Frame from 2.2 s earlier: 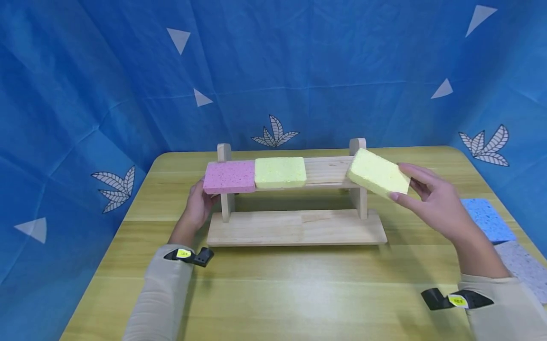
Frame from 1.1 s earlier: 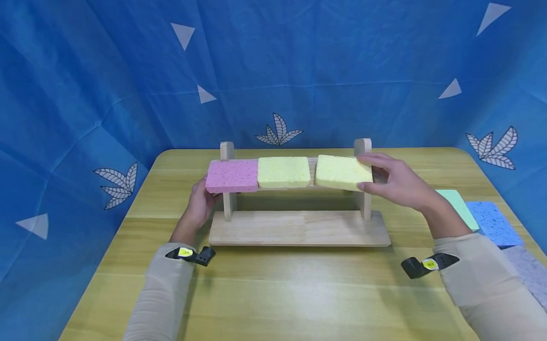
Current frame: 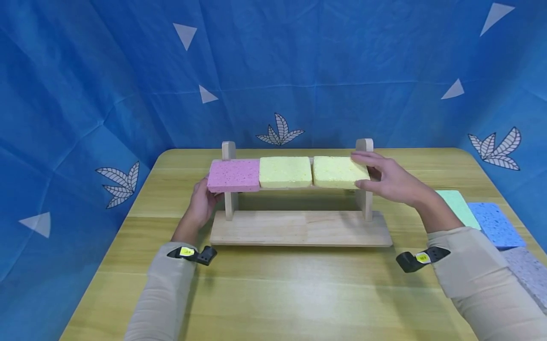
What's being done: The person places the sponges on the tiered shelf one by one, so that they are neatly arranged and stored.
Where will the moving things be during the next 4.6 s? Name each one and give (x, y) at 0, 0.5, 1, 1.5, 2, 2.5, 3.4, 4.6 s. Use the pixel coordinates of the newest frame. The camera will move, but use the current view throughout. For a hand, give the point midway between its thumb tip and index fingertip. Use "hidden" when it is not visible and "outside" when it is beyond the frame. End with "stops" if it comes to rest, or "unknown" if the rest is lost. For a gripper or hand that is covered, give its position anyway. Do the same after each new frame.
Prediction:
right hand: (353, 169) (363, 166) (385, 168) (406, 175) (434, 197) (460, 217) (476, 228) (462, 219)

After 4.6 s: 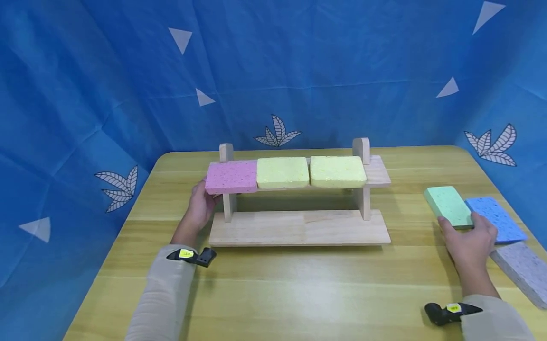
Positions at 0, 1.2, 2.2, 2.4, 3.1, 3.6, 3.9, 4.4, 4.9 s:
mint green sponge: (449, 206) (444, 205) (440, 205) (433, 205) (411, 210) (400, 213) (394, 213) (386, 214) (368, 215)
right hand: (459, 216) (455, 218) (452, 216) (446, 216) (425, 221) (416, 225) (410, 226) (402, 227) (384, 229)

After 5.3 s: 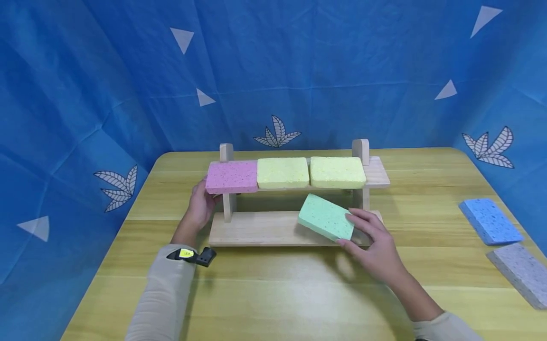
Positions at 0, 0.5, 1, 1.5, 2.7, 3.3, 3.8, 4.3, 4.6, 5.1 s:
mint green sponge: (327, 218) (299, 232) (274, 235) (249, 235) (238, 233) stops
right hand: (343, 229) (315, 237) (289, 239) (266, 238) (254, 235) (254, 235) (258, 228) (275, 226) (290, 228) (331, 225)

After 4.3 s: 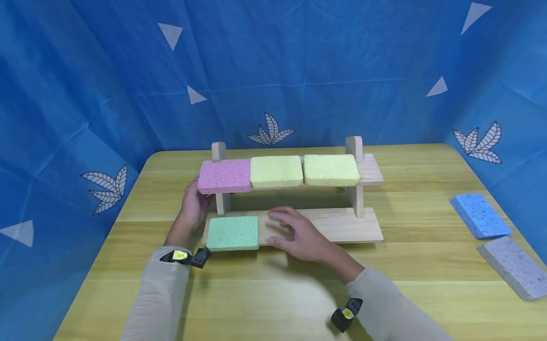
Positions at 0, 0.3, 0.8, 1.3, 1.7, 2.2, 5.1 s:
right hand: (270, 226) (285, 227) (325, 223) (366, 219) (408, 216) (472, 217) unknown

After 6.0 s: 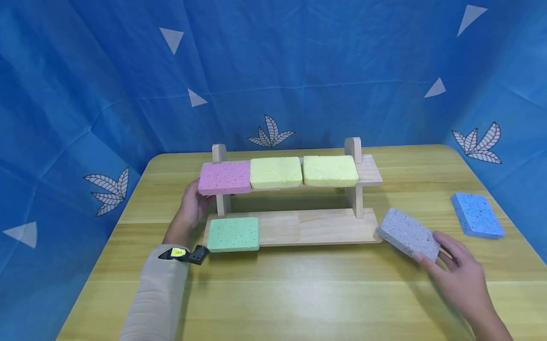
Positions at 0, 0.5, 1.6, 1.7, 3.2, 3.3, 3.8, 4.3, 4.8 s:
gray-purple sponge: (409, 235) (361, 230) (297, 230) (294, 231) (288, 228) stops
right hand: (425, 241) (376, 235) (312, 230) (309, 229) (342, 210) (354, 206) (422, 202) (485, 209) (483, 220)

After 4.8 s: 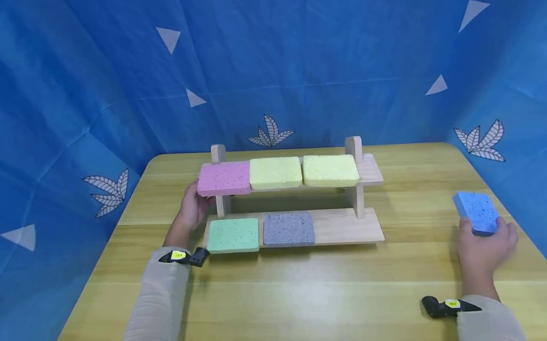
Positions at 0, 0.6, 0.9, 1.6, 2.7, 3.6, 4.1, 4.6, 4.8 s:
blue sponge: (477, 212) (475, 211) (469, 211) (449, 209) (409, 216) (346, 226) (337, 225) stops
right hand: (485, 219) (482, 221) (478, 221) (460, 220) (423, 225) (360, 226) (351, 226) stops

